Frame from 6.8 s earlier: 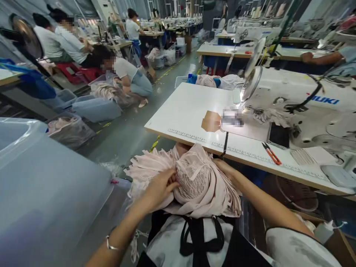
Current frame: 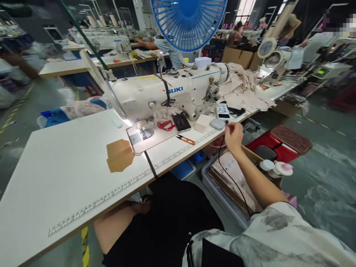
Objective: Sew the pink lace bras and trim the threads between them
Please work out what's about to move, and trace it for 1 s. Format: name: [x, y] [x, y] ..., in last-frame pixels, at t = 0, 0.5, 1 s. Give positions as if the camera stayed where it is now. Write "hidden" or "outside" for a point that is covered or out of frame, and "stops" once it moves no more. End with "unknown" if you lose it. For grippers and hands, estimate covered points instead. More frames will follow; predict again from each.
white handheld device with black cable: [223, 111] [233, 112] [244, 113]

